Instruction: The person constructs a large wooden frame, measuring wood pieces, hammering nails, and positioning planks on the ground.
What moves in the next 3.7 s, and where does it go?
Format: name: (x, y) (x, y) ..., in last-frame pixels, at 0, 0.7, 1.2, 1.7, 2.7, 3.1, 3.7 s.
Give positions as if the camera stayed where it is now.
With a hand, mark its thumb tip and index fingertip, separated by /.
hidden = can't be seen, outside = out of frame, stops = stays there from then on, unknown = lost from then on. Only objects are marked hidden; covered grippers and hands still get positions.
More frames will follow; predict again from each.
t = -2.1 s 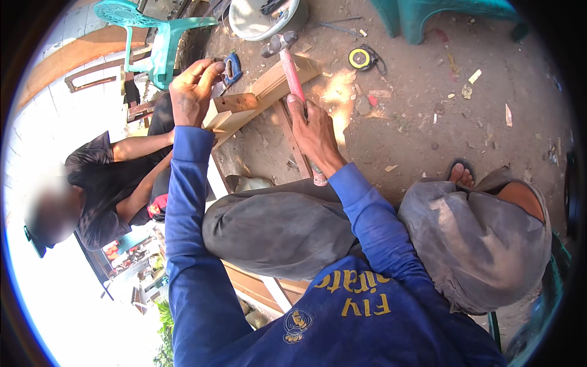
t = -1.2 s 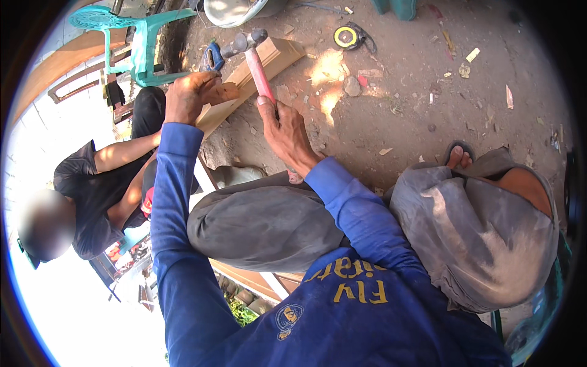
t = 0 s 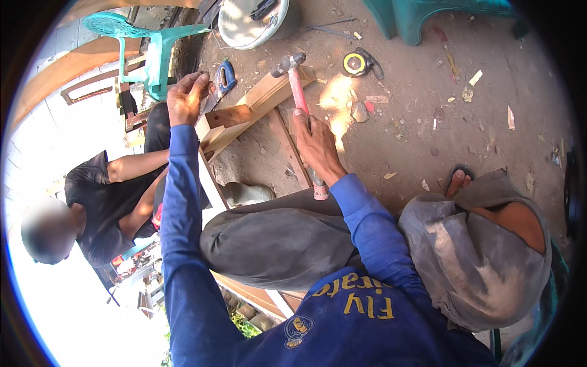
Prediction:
hammer with red handle: (302, 106) (279, 117) (294, 95) (300, 99) (299, 107) (296, 110) (295, 101)
small nail: (210, 88) (227, 99) hidden hidden (242, 106) (243, 101) hidden
left hand: (210, 77)/(212, 74) (223, 95)/(221, 92) (229, 100)/(229, 96) (231, 102)/(230, 99) (243, 90)/(242, 84) (246, 96)/(244, 90) (247, 100)/(248, 95)
right hand: (297, 113)/(301, 129) (273, 122)/(285, 137) (282, 112)/(283, 125) (294, 109)/(297, 130) (295, 112)/(301, 125) (293, 115)/(299, 130) (290, 108)/(297, 122)

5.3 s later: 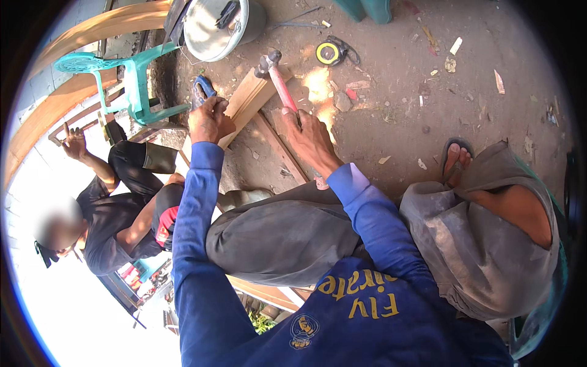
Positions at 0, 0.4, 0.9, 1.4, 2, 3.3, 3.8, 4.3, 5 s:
hammer with red handle: (289, 106) (290, 100) (275, 107) (271, 114) (262, 121) (273, 112) (280, 106) (275, 112) (273, 111)
small nail: hidden (200, 98) hidden hidden hidden hidden (223, 115) (222, 120) (229, 106)
left hand: (224, 103)/(223, 102) (185, 86)/(188, 84) (213, 110)/(214, 107) (223, 113)/(221, 107) (220, 112)/(220, 108) (223, 105)/(221, 102) (224, 99)/(222, 96) (226, 105)/(224, 99) (226, 115)/(225, 110)
right hand: (284, 111)/(296, 123) (284, 107)/(294, 118) (271, 116)/(283, 124) (267, 122)/(280, 131) (256, 131)/(269, 138) (268, 121)/(280, 134) (275, 114)/(285, 125) (271, 119)/(282, 131) (266, 117)/(277, 133)

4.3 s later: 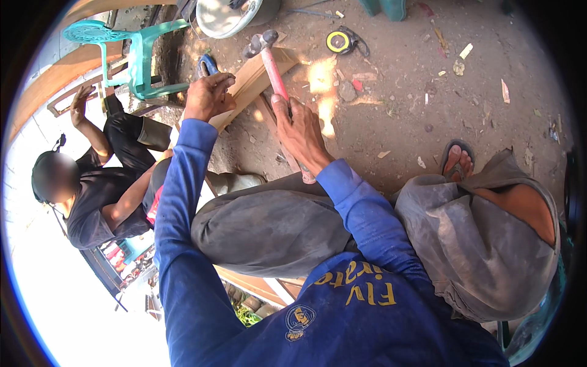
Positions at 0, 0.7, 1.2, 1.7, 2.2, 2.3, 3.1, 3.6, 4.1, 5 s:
hammer with red handle: (281, 92) (278, 91) (297, 84) (288, 91) (282, 96) (281, 95) (272, 86) (266, 92) (266, 99) (263, 112)
small nail: (224, 97) (233, 83) (242, 71) (225, 95) (224, 95) (223, 96) hidden hidden hidden hidden
left hand: (230, 83)/(228, 77) (229, 92)/(228, 88) (245, 57)/(245, 55) (226, 79)/(225, 76) (225, 79)/(225, 75) (226, 80)/(224, 77) (229, 89)/(227, 83) (226, 87)/(227, 84) stops
right hand: (276, 97)/(285, 113) (271, 95)/(280, 114) (291, 89)/(292, 108) (285, 93)/(288, 110) (277, 100)/(285, 117) (275, 100)/(283, 115) (265, 94)/(276, 105) (260, 100)/(271, 110) (260, 113)/(269, 113) (258, 123)/(272, 128)

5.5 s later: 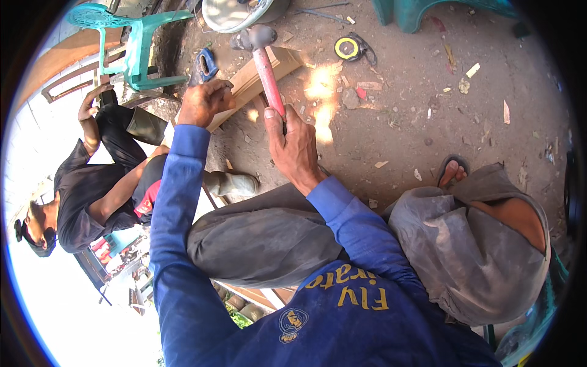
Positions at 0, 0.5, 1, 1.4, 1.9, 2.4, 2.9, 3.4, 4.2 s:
hammer with red handle: (274, 98) (269, 103) (264, 111) (266, 113) (294, 83) (370, 89) (387, 85) (390, 83) (337, 89)
metal punch rod: (324, 15) (324, 15) (324, 15) (324, 15) (324, 15) (324, 15) (325, 19) (313, 17) (243, 85)
left hand: (226, 92)/(227, 86) (219, 81)/(222, 76) (223, 89)/(226, 88) (221, 93)/(225, 92) (233, 87)/(235, 82) (268, 53)/(263, 47) (322, 26)/(322, 23) (341, 25)/(343, 22) (280, 75)/(286, 65)
right hand: (266, 113)/(275, 117) (262, 114)/(274, 122) (259, 124)/(273, 129) (261, 127)/(274, 132) (283, 98)/(290, 108) (362, 103)/(371, 109) (380, 106)/(390, 109) (383, 105)/(391, 109) (333, 98)/(329, 112)

